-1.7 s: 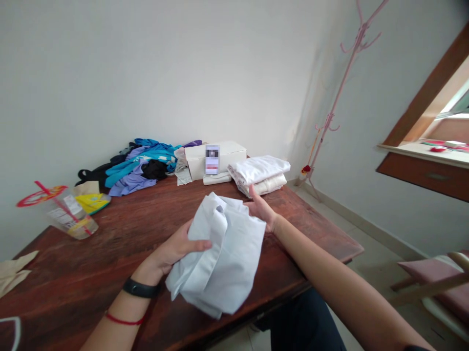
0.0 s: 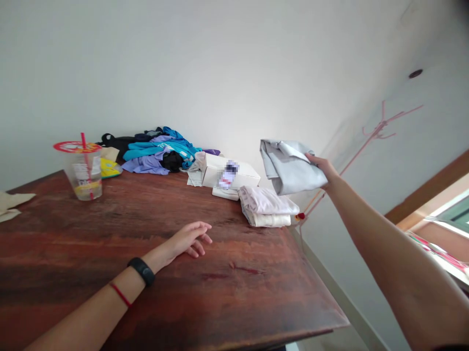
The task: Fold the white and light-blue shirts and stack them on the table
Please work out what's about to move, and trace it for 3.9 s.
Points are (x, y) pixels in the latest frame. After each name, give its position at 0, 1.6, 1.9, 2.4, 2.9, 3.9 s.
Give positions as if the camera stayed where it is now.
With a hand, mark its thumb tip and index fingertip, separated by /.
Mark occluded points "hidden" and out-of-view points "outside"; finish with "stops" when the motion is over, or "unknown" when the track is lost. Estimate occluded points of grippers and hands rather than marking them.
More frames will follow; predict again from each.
light-blue button-up shirt: (292, 168) (282, 198) stops
left hand: (208, 225)/(209, 228) (211, 229)/(211, 231) (211, 228)/(210, 230) (211, 227)/(212, 228) (214, 233)/(214, 237) (211, 234)/(209, 238)

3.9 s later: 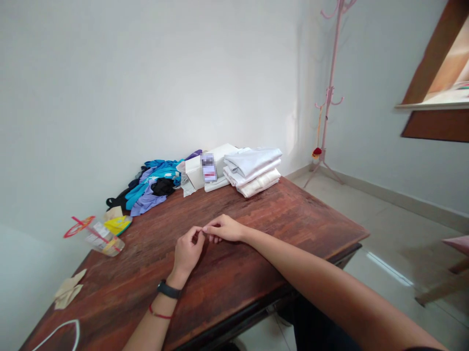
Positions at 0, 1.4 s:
left hand: (204, 231)/(206, 235) (248, 166)/(251, 159)
right hand: (202, 231)/(205, 239) (216, 207)/(213, 211)

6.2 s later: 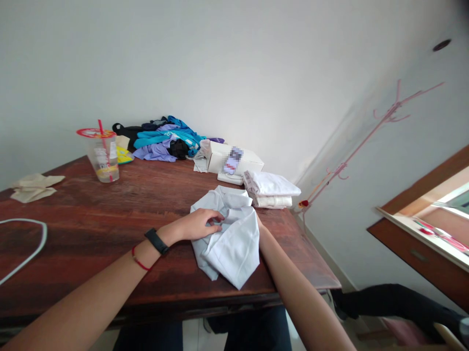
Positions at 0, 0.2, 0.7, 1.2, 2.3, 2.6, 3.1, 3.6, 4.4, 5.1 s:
light-blue button-up shirt: (229, 236) (228, 236) (232, 246) (231, 262) (228, 253) (226, 254) (226, 239) (217, 273) (217, 254) (225, 285)
left hand: (221, 229)/(225, 222) (225, 232)/(227, 225) (226, 251)/(237, 250) (224, 226)/(225, 230) (213, 216)/(210, 200) (207, 211)/(210, 205) (187, 197)/(192, 192) (195, 211)/(193, 204) (178, 209)/(181, 199) (160, 205)/(156, 185)

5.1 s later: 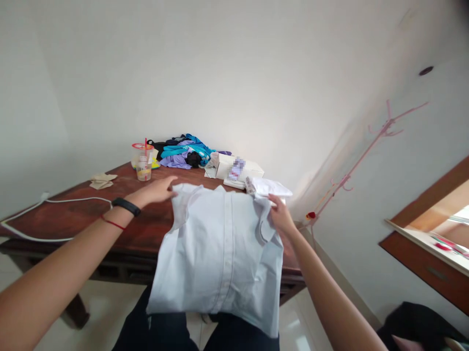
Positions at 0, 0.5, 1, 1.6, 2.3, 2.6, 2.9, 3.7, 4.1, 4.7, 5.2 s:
light-blue button-up shirt: (224, 252) (220, 253) (218, 253) (221, 253) (221, 257) (217, 261) (218, 259) (212, 233) (208, 235) (209, 240) (211, 242)
left hand: (183, 192)/(181, 180) (188, 222)/(191, 214) (153, 211)/(156, 193) (208, 200)/(208, 192) (206, 210)/(206, 217) (195, 226)/(203, 230) (208, 219)/(212, 206) (207, 178)/(213, 170) (222, 214)/(226, 205) (222, 215)/(225, 207) (224, 212)/(228, 204)
right hand: (268, 208)/(269, 197) (246, 232)/(248, 221) (254, 228)/(254, 229) (286, 219)/(273, 222) (240, 202)/(238, 198) (236, 220)/(227, 206) (238, 215)/(231, 212) (227, 187)/(230, 175) (230, 218)/(234, 216) (248, 246)/(247, 235) (260, 225)/(258, 229)

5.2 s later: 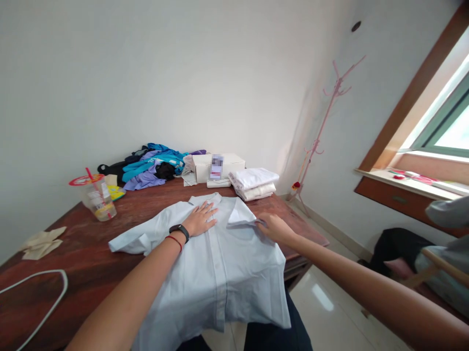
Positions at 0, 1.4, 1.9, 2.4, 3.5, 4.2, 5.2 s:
light-blue button-up shirt: (213, 263) (208, 251) (203, 263) (217, 272) (203, 261) (195, 244) (199, 243)
left hand: (216, 221)/(218, 210) (271, 219)/(265, 205) (232, 194)/(235, 190) (214, 215)/(211, 209) (223, 209)/(221, 205) (218, 208)/(221, 206) (212, 203)/(215, 203)
right hand: (258, 223)/(257, 227) (268, 207)/(260, 211) (262, 207)/(256, 207) (253, 217)/(252, 219) (238, 211)/(232, 198) (228, 203)/(225, 203) (233, 232)/(229, 220)

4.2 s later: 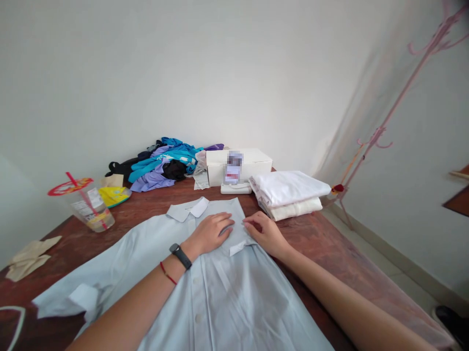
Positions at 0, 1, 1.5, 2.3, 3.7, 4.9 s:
light-blue button-up shirt: (196, 285) (201, 287) (203, 291) (197, 295) (200, 331) (207, 324)
left hand: (232, 229)/(236, 224) (225, 219)/(229, 219) (227, 222)/(231, 217) (224, 223)/(230, 221) (224, 227)/(228, 228) (88, 293)/(81, 288)
right hand: (246, 224)/(242, 222) (253, 272)/(248, 247) (257, 236)/(261, 243) (247, 231)/(248, 232) (240, 241)/(234, 231) (255, 221)/(251, 231)

